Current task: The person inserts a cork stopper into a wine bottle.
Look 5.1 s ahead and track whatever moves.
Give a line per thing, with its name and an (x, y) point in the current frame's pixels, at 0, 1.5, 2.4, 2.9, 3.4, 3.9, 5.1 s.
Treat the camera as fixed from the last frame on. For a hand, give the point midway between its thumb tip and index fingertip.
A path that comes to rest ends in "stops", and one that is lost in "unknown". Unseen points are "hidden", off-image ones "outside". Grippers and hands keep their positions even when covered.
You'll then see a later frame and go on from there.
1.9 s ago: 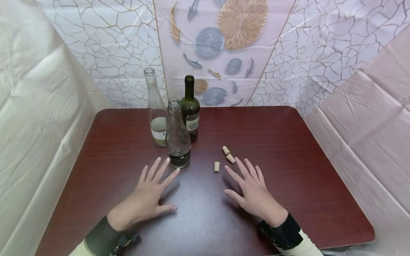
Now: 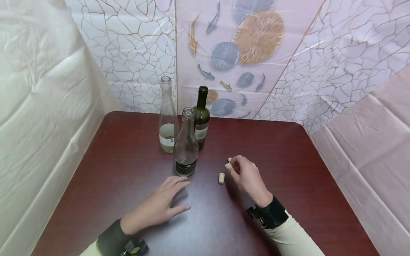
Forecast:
tan cork stopper: (229, 166) (209, 177) (208, 180) (208, 181) (210, 178) (211, 178) (211, 171)
left hand: (195, 193) (211, 180) (208, 180) (208, 180) (193, 151) (187, 123) (193, 135)
right hand: (233, 165) (215, 178) (211, 180) (211, 181) (215, 178) (217, 179) (216, 168)

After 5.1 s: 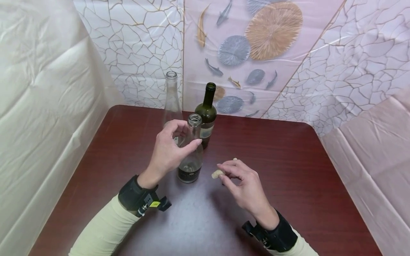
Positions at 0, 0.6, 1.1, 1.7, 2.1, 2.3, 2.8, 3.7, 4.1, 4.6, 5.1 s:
tan cork stopper: (217, 174) (211, 159) (208, 135) (205, 118) (195, 118) (194, 119) (193, 122) (191, 122) (191, 122) (193, 122) (195, 121)
right hand: (222, 170) (216, 156) (212, 132) (208, 113) (199, 113) (197, 114) (195, 117) (195, 118) (195, 118) (195, 118) (195, 113)

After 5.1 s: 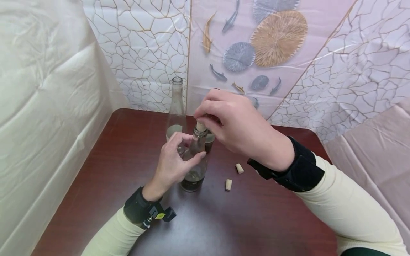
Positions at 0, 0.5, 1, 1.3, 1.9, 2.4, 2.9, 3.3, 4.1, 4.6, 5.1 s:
tan cork stopper: (201, 126) (201, 126) (201, 126) (200, 127) (202, 123) (188, 122) (166, 116) (152, 112) stops
clear glass bottle with dark label: (195, 161) (195, 162) (195, 161) (196, 161) (196, 161) (187, 160) (171, 155) (161, 152) stops
left hand: (204, 147) (204, 147) (204, 146) (204, 146) (204, 147) (194, 146) (175, 143) (164, 139) (171, 170) (197, 185) (199, 186)
right hand: (202, 119) (202, 121) (203, 121) (203, 122) (239, 119) (249, 134) (256, 142) (261, 146) (261, 155) (255, 166) (246, 162)

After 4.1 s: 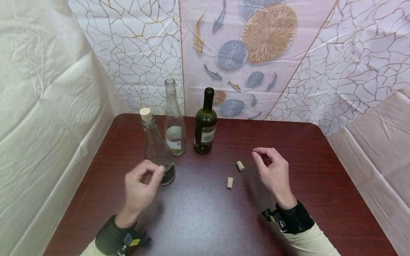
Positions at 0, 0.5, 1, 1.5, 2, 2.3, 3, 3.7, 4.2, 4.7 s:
tan cork stopper: (240, 166) (240, 166) (240, 166) (238, 165) (238, 165) (238, 165) (220, 172) (219, 176) (218, 170) (218, 168)
left hand: (167, 170) (195, 183) (197, 185) (198, 185) (199, 186) (200, 185) (217, 170) (220, 173) (219, 168) (220, 167)
right hand: (258, 151) (253, 163) (245, 159) (242, 164) (243, 165) (242, 165) (224, 173) (222, 177) (224, 168) (228, 161)

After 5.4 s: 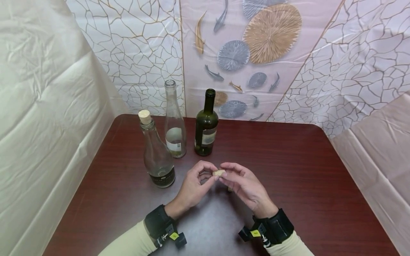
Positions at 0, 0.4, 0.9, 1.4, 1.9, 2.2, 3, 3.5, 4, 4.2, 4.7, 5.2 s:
tan cork stopper: (219, 173) (219, 174) (224, 173) (226, 177) (227, 179) (228, 178) (229, 178) (231, 180) (226, 165) (228, 157) (226, 147) (228, 132)
dark green wine bottle: (206, 125) (206, 125) (206, 125) (206, 125) (209, 126) (209, 126) (212, 134) (213, 138) stops
left hand: (221, 173) (220, 174) (220, 161) (214, 119) (212, 103) (213, 104) (219, 113) (219, 118) stops
right hand: (226, 169) (226, 171) (231, 170) (234, 173) (234, 175) (234, 174) (236, 174) (237, 174) (232, 160) (233, 153) (230, 143) (232, 128)

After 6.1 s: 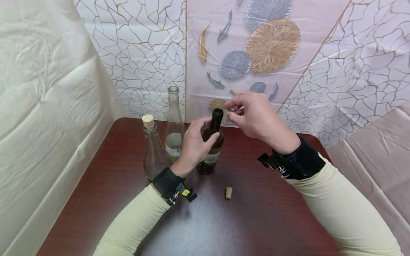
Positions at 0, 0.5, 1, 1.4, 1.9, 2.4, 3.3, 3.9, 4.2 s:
tan cork stopper: (229, 115) (226, 110) (219, 108) stops
right hand: (230, 112) (230, 104) (222, 102) (220, 106) stops

